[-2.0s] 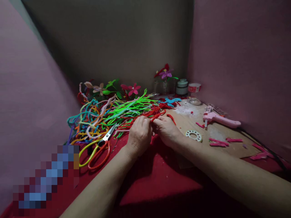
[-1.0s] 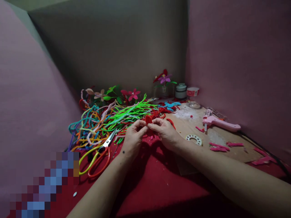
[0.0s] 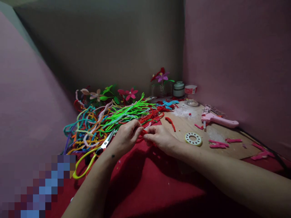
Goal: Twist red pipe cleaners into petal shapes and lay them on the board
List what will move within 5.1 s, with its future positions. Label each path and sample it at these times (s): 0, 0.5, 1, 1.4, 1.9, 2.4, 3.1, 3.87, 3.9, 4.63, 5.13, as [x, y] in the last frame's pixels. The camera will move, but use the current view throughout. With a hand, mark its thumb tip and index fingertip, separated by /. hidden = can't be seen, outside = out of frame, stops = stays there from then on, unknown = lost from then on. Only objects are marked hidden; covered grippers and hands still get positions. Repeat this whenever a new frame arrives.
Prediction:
red pipe cleaner petal: [144, 131] [145, 132] [148, 129] [150, 125] [151, 123] [147, 130] [147, 132] [156, 117] [155, 118] [154, 121] [153, 124]
left hand: [143, 129]/[142, 133] [145, 130]/[144, 135] [149, 131]/[149, 135] [150, 128]/[149, 128] [147, 131]/[142, 138] [148, 127]/[145, 132] [149, 127]/[146, 130] [157, 128]/[156, 133] [158, 128]/[156, 133] [157, 134]/[154, 137] [148, 128]/[149, 133]
right hand: [146, 137]/[148, 141] [146, 139]/[149, 144] [146, 138]/[150, 142] [148, 129]/[151, 133] [148, 127]/[151, 131] [149, 135]/[151, 138] [147, 138]/[152, 140] [152, 121]/[156, 124] [152, 121]/[157, 125] unknown

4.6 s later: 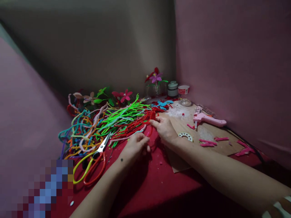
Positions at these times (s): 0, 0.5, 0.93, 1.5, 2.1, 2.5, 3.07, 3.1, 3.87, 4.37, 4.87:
red pipe cleaner petal: [147, 125] [146, 127] [147, 129] [143, 130] [142, 132] [142, 134] [145, 144] [146, 144] [149, 128] stops
scissors with yellow and red handles: [95, 156] [95, 156] [95, 156] [95, 156] [95, 156] [95, 156] [95, 156] [95, 156] [95, 156] [95, 159] [112, 152]
left hand: [150, 137]/[148, 140] [141, 132]/[143, 136] [142, 133]/[142, 137] [141, 132]/[142, 132] [142, 133]/[142, 131] [143, 135]/[140, 134] [144, 131]/[143, 135] [144, 131]/[143, 135] [124, 132]/[125, 135] [92, 166]/[90, 159] [110, 157]/[112, 143]

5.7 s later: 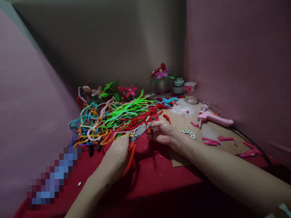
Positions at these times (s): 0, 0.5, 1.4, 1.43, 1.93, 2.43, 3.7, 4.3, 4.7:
red pipe cleaner petal: [149, 127] [147, 129] [143, 131] [142, 131] [136, 129] [137, 134] hidden [165, 113] [165, 113]
scissors with yellow and red handles: [132, 142] [135, 139] [121, 140] [121, 140] [98, 142] stops
left hand: [129, 146]/[133, 133] [135, 145]/[139, 130] unknown
right hand: [150, 128]/[151, 125] [148, 130]/[148, 127] [145, 130]/[146, 130] [144, 130]/[146, 131] [142, 133]/[145, 135] [146, 133]/[149, 136] unknown

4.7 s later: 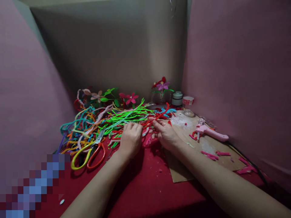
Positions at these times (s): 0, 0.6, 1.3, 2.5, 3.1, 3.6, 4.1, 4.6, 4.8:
long red pipe cleaner: hidden [153, 122] [149, 125] [150, 124] [153, 126] [152, 124] [142, 130] [139, 128] [138, 130]
left hand: [141, 131]/[141, 132] [141, 133]/[143, 135] [146, 132]/[146, 133] [146, 133]/[146, 136] [148, 133]/[148, 138] [147, 133]/[148, 136] [138, 124]/[140, 127] [137, 122]/[141, 121] [137, 122]/[142, 121]
right hand: [153, 122]/[150, 122] [169, 108]/[165, 110] [158, 116]/[155, 115] [150, 127]/[149, 126] [148, 128]/[150, 132] [154, 121]/[155, 125] [151, 123]/[151, 126] [144, 136]/[144, 141] [143, 138]/[144, 145]

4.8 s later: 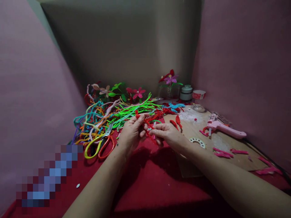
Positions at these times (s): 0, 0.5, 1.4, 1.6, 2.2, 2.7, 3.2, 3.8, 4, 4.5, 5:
long red pipe cleaner: [146, 123] [144, 128] [145, 130] [144, 130] [142, 119] [142, 117] [141, 116] [145, 118] [146, 119] [147, 122] [147, 118]
left hand: [145, 115]/[149, 114] [140, 114]/[146, 117] [135, 110]/[141, 117] [133, 109]/[140, 117] [143, 115]/[145, 116] [150, 120]/[147, 123] [149, 121]/[149, 124] [153, 123]/[151, 127] [154, 124]/[152, 123] [154, 124]/[149, 126] [154, 124]/[150, 124]
right hand: [151, 131]/[152, 138] [148, 141]/[154, 147] [147, 139]/[151, 144] [148, 137]/[148, 141] [149, 134]/[149, 138] [153, 132]/[150, 134] [150, 133]/[152, 143] [151, 131]/[152, 138] [150, 134]/[154, 139] [151, 134]/[154, 139] [152, 133]/[152, 137]

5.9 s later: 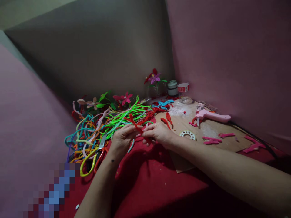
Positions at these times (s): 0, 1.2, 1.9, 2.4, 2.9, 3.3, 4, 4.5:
long red pipe cleaner: [137, 127] [145, 133] [136, 127] [138, 133] [139, 125] [142, 127] [140, 129] [134, 134]
left hand: [141, 133]/[144, 129] [140, 137]/[140, 140] [140, 134]/[137, 139] [139, 137]/[139, 139] [140, 131]/[137, 136] [140, 133]/[142, 134] [136, 132]/[135, 139] [135, 133]/[134, 137]
right hand: [141, 136]/[142, 139] [144, 140]/[145, 145] [141, 137]/[141, 140] [140, 139]/[142, 140] [141, 136]/[143, 140] [143, 133]/[145, 137] [142, 132]/[143, 132] [141, 132]/[141, 132]

